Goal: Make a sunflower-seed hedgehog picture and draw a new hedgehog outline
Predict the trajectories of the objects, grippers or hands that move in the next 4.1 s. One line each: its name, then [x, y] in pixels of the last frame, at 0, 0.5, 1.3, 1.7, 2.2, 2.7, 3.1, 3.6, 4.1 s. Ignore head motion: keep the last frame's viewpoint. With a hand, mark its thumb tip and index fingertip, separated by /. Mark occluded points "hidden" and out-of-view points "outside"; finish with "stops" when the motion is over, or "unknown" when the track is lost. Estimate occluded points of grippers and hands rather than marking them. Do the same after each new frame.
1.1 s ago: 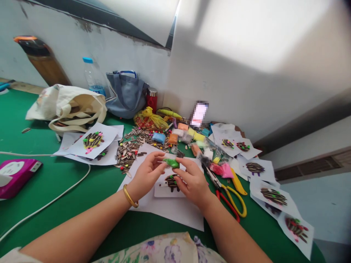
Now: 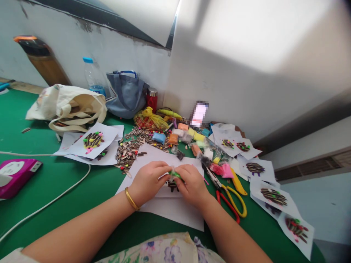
small plastic bag of green clay: [175, 175] [176, 175] [178, 175] [179, 175] [179, 174] [190, 159] [187, 161] [190, 163] [190, 163]
small bit of green clay: hidden hidden hidden hidden hidden [163, 161] [161, 168] [159, 178] [156, 188]
left hand: [169, 175]/[173, 171] [170, 174]/[171, 175] [169, 171]/[171, 172] [171, 171]/[170, 169] [171, 170]/[170, 168] [167, 163]/[167, 160] [170, 167]/[167, 171] [175, 173]/[176, 169] [152, 155]/[169, 158]
right hand: [176, 178]/[172, 173] [176, 177]/[174, 174] [178, 177]/[175, 175] [178, 176]/[176, 174] [177, 176]/[175, 173] [191, 163]/[191, 158] [186, 167]/[183, 160] [176, 178]/[173, 176] [161, 188]/[156, 187]

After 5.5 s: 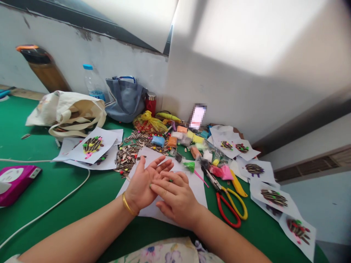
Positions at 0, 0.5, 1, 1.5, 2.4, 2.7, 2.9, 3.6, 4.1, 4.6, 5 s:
small bit of green clay: hidden hidden [149, 193] [165, 188] [186, 183] [183, 183] [183, 183] [183, 184] [183, 184] [182, 182] [182, 181]
right hand: [156, 205]/[150, 190] [158, 205]/[149, 198] [160, 205]/[150, 200] [158, 200]/[151, 194] [188, 183]/[185, 183] [186, 184]/[185, 184] [185, 184]/[184, 184] [189, 180]/[187, 183] [186, 187]/[187, 188] [185, 184]/[184, 181] [184, 181]/[182, 180]

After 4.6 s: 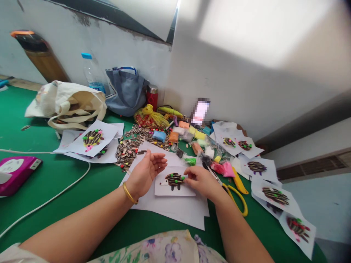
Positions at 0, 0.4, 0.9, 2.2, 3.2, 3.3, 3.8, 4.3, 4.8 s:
right hand: [186, 180]/[185, 176] [185, 177]/[183, 176] [184, 176]/[182, 175] [187, 183]/[187, 183] [190, 181]/[189, 182] [188, 183]/[188, 183] [190, 183]/[188, 185] [192, 182]/[190, 184] [188, 181]/[185, 184]

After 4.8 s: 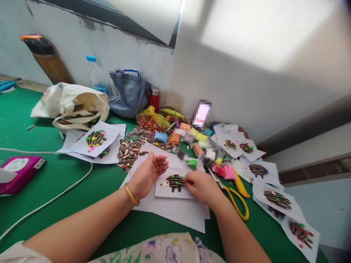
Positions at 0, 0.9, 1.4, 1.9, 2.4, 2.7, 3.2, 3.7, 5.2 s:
small plastic bag of green clay: [191, 164] [191, 163] [181, 170] [178, 176] [180, 178] [180, 181] [180, 178] [180, 177] [193, 161]
left hand: [153, 152]/[165, 158] [155, 152]/[166, 159] [172, 169]/[173, 165] [174, 177]/[180, 172] [176, 181]/[180, 178] [175, 183]/[182, 181] [174, 179]/[175, 179] [173, 177]/[172, 179] [170, 167]/[172, 165]
right hand: [189, 183]/[186, 186] [194, 168]/[192, 164] [184, 174]/[181, 165] [182, 180]/[176, 170] [183, 182]/[177, 174] [183, 183]/[176, 178] [183, 182]/[177, 175] [184, 181]/[178, 174] [194, 167]/[192, 156]

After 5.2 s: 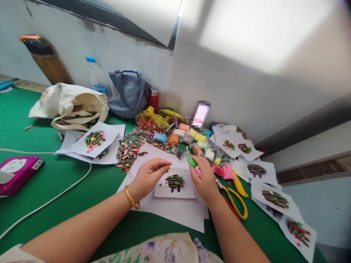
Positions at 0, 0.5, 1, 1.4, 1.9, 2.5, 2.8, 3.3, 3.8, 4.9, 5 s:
small plastic bag of red clay: [218, 170] [218, 170] [218, 170] [218, 170] [216, 169] [216, 167] [216, 168] [181, 169] [180, 174] [175, 178] [175, 178]
left hand: [169, 167]/[171, 166] [169, 167]/[171, 165] [166, 163]/[167, 165] [168, 168]/[168, 169] [167, 168]/[163, 169] [164, 165]/[167, 162] [165, 168]/[168, 165] [172, 172]/[172, 168] [175, 177]/[175, 173] stops
right hand: [193, 167]/[191, 156] [191, 168]/[191, 157] [196, 165]/[196, 153] [225, 162]/[221, 157] [222, 167]/[222, 168] [219, 168]/[218, 165] [220, 169]/[220, 171] [189, 172]/[186, 175] [182, 176]/[178, 172] [178, 179]/[173, 178] [178, 179]/[174, 178]

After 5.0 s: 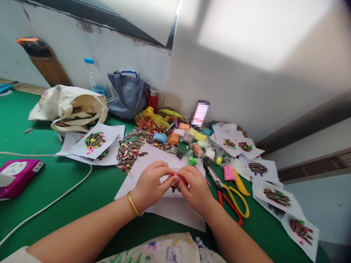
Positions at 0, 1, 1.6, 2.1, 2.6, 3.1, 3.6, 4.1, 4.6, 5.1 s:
small plastic bag of red clay: [176, 178] [178, 177] [178, 177] [180, 173] [200, 163] [199, 167] [204, 171] stops
left hand: [175, 176]/[176, 175] [173, 175]/[174, 175] [172, 172]/[173, 170] [164, 161]/[168, 155] [167, 162]/[168, 158] [167, 161]/[169, 161] [176, 175]/[174, 181] [158, 157]/[176, 165] [150, 153]/[168, 157] [141, 150]/[160, 151]
right hand: [179, 179]/[174, 178] [182, 178]/[179, 179] [183, 177]/[181, 178] [186, 171]/[183, 174] [201, 165]/[200, 163] [203, 167]/[196, 158] [177, 183]/[174, 174] [178, 184]/[177, 186] [163, 190]/[153, 185] [151, 212]/[147, 188]

